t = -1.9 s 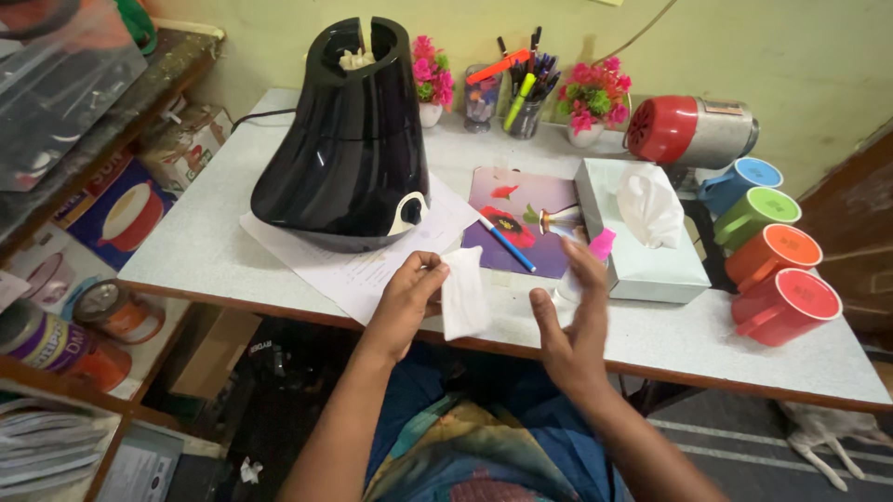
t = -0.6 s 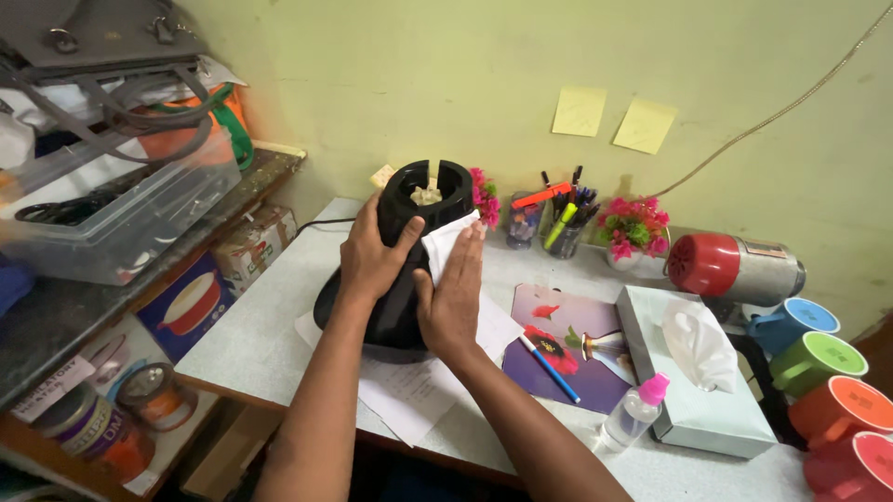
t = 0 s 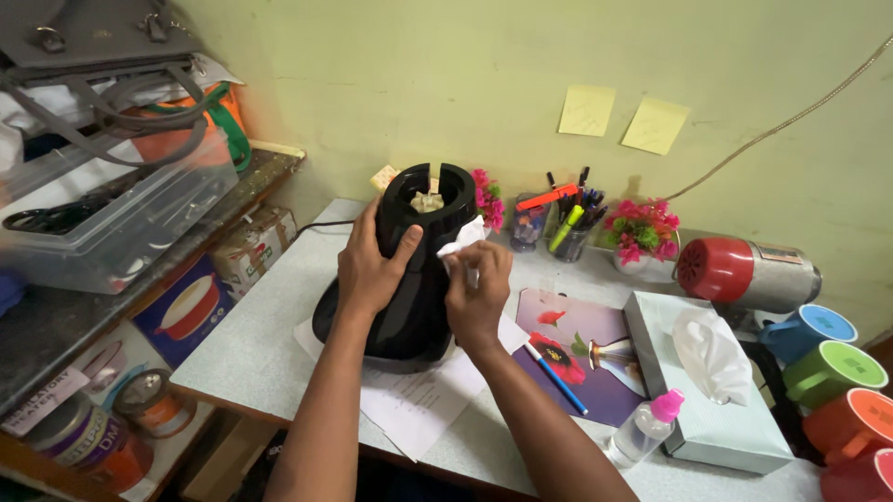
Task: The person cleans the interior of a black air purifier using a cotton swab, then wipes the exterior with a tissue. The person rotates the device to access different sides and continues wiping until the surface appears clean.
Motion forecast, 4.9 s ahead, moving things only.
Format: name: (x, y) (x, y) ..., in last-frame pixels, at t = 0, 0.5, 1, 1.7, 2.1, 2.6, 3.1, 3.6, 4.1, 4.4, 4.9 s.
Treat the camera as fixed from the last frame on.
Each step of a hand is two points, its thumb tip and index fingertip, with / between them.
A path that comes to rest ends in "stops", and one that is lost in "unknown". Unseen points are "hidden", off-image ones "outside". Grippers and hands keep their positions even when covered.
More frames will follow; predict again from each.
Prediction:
white tissue: (465, 237) (479, 160) (449, 213) (435, 226) (484, 215) (468, 191) (418, 252) (465, 219) (392, 254) (427, 271) (451, 247)
left hand: (420, 228)/(380, 194) (409, 226)/(379, 198) (378, 221)/(377, 198) (352, 219)/(378, 202) (362, 219)/(379, 199) (415, 266)/(370, 234) (395, 278)/(368, 242) (409, 285)/(358, 260) (354, 239)/(339, 220) (349, 175)/(390, 181) (322, 215)/(311, 207)
right hand: (450, 258)/(460, 259) (479, 168)/(482, 178) (448, 221)/(454, 223) (438, 238)/(439, 236) (489, 217)/(485, 222) (474, 197)/(468, 199) (427, 265)/(426, 261) (465, 225)/(466, 223) (399, 275)/(392, 268) (410, 293)/(423, 283) (449, 267)/(455, 258)

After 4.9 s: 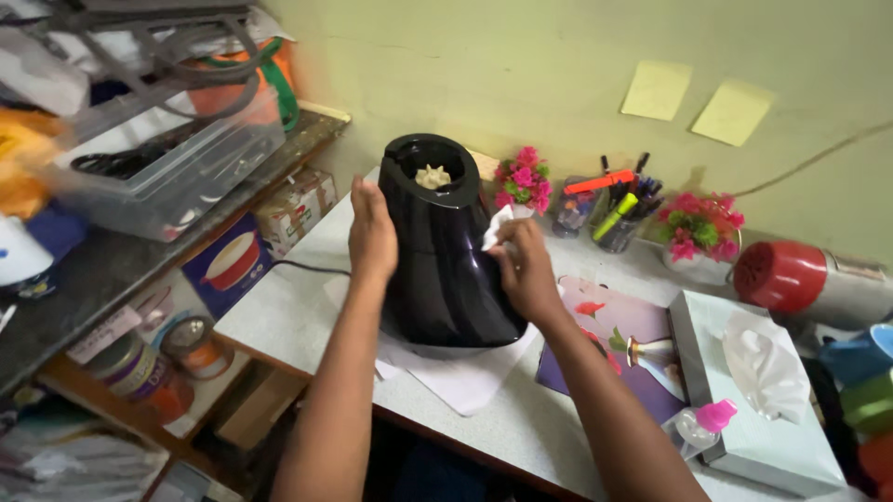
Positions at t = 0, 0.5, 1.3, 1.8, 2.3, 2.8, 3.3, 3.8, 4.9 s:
white tissue: (498, 227) (489, 195) (487, 244) (468, 240) (442, 236) (428, 231) (382, 188) (403, 201) (472, 268)
left hand: (368, 183)/(356, 173) (359, 235)/(365, 203) (351, 241)/(372, 205) (350, 238)/(387, 209) (363, 241)/(382, 215) (357, 242)/(381, 215) (355, 240)/(380, 218) (340, 243)/(373, 217) (341, 242)/(381, 221)
right hand: (493, 248)/(501, 239) (493, 199)/(501, 199) (411, 268)/(478, 219) (428, 293)/(479, 230) (403, 324)/(450, 232) (428, 273)/(426, 226) (388, 220)/(385, 189) (361, 256)/(366, 210) (479, 316)/(466, 283)

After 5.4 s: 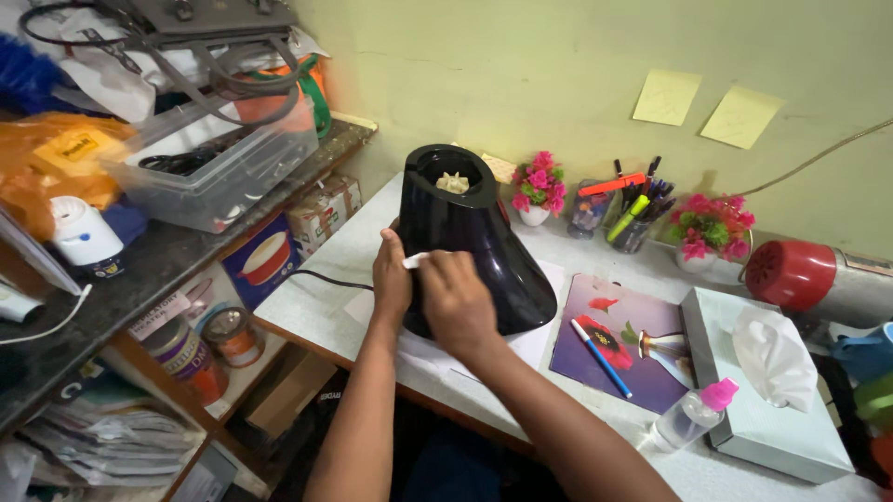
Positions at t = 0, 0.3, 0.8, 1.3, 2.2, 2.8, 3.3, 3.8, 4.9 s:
white tissue: (414, 261) (435, 262) (441, 257) (424, 299) (514, 239) (436, 200) (388, 237) hidden (506, 255)
left hand: (384, 230)/(402, 220) (384, 229)/(402, 219) (385, 230)/(405, 221) (381, 230)/(400, 219) (381, 234)/(400, 219) (378, 235)/(402, 221) (390, 239)/(402, 219) (369, 242)/(400, 229) (382, 230)/(386, 208)
right hand: (429, 277)/(421, 257) (456, 269)/(444, 255) (455, 253)/(457, 251) (447, 304)/(437, 290) (522, 224)/(509, 219) (459, 220)/(451, 203) (416, 267)/(395, 236) (388, 269)/(386, 259) (517, 249)/(513, 246)

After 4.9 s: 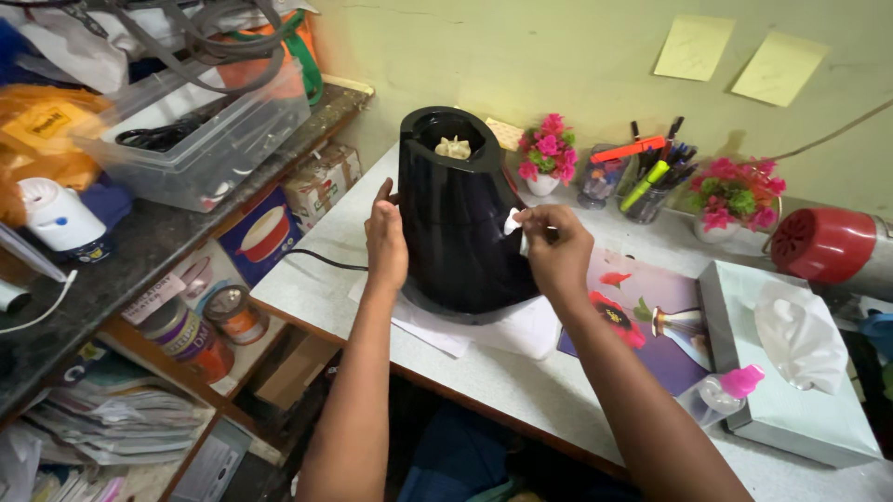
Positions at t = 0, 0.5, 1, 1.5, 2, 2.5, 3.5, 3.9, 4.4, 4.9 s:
white tissue: (515, 226) (517, 187) (524, 193) (491, 241) (413, 250) (490, 239) (514, 188) (508, 222) (497, 244) (496, 242)
left hand: (382, 201)/(386, 177) (402, 236)/(376, 203) (492, 107)/(480, 109) (490, 86)/(468, 120) (483, 82)/(464, 124) (487, 93)/(463, 126) (498, 116)/(472, 122) (496, 108)/(470, 128) stops
right hand: (527, 220)/(523, 217) (521, 192)/(521, 187) (518, 180)/(519, 183) (500, 222)/(499, 219) (423, 229)/(424, 233) (500, 222)/(504, 220) (517, 180)/(516, 170) (515, 217)/(512, 209) (504, 226)/(507, 212) (507, 213)/(512, 209)

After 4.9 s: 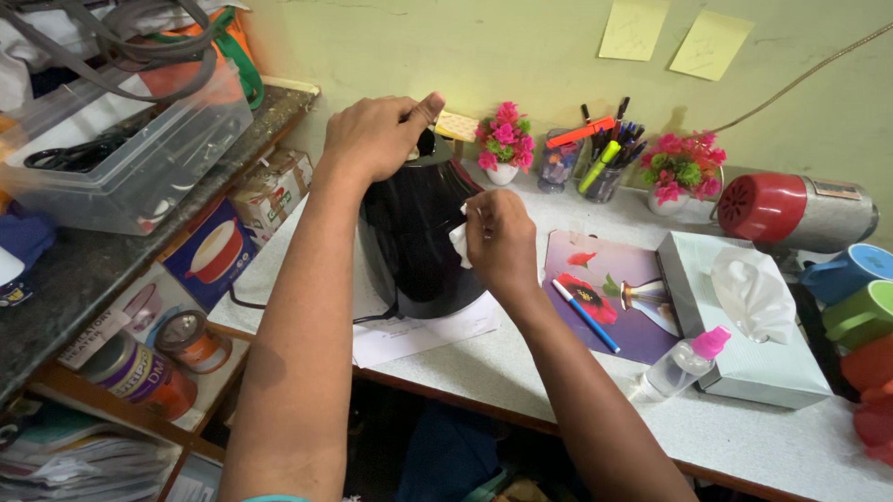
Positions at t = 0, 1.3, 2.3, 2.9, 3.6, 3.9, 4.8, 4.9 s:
white tissue: (460, 238) (477, 206) (465, 285) (447, 269) (457, 223) (449, 228) (414, 258) (457, 223)
left hand: (442, 99)/(420, 123) (460, 123)/(421, 122) (417, 231)/(414, 227) (425, 267)/(425, 274) (445, 139)/(412, 106) (453, 145)/(419, 118) (450, 152)/(417, 126) (448, 152)/(415, 127)
right hand: (469, 208)/(473, 203) (481, 175)/(494, 165) (468, 250)/(479, 231) (487, 262)/(486, 264) (458, 245)/(473, 207) (446, 239)/(446, 229) (432, 275)/(417, 266) (477, 227)/(475, 224)

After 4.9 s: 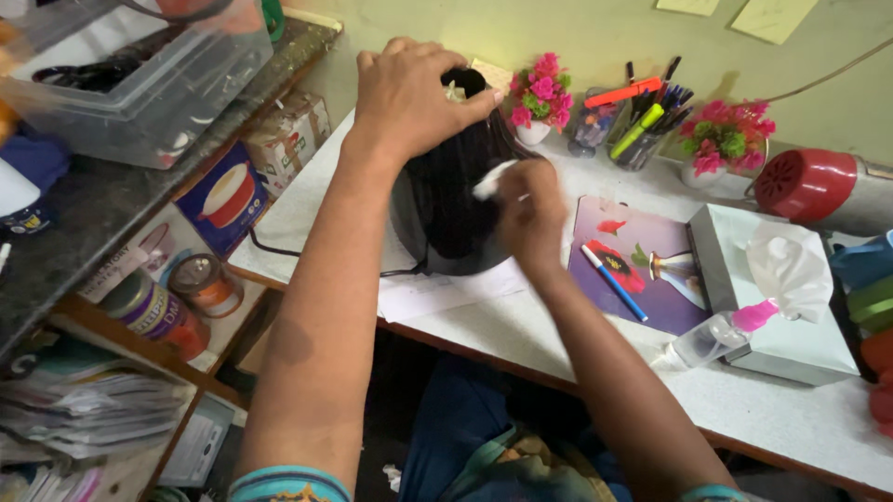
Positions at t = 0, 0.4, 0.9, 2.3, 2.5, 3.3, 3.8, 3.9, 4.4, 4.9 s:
black appliance base: (458, 174) (464, 176) (467, 171) (464, 167) (466, 171) (463, 169) (467, 169) (471, 168) stops
white tissue: (491, 181) (498, 183) (478, 246) (445, 193) (458, 245) (487, 252) (521, 214) (505, 231) (526, 286) (554, 293)
left hand: (493, 102)/(457, 71) (493, 99)/(459, 69) (490, 101)/(452, 61) (483, 101)/(455, 58) (483, 102)/(453, 59) (483, 104)/(449, 60) (483, 99)/(450, 55) (485, 94)/(453, 52) (535, 256)/(522, 219) (549, 301)/(525, 253)
right hand: (511, 187)/(511, 184) (507, 192)/(510, 188) (497, 240)/(493, 242) (469, 190)/(462, 189) (479, 243)/(467, 241) (503, 241)/(499, 241) (529, 207)/(535, 209) (518, 224)/(524, 225) (531, 274)/(536, 262) (581, 316)/(572, 271)

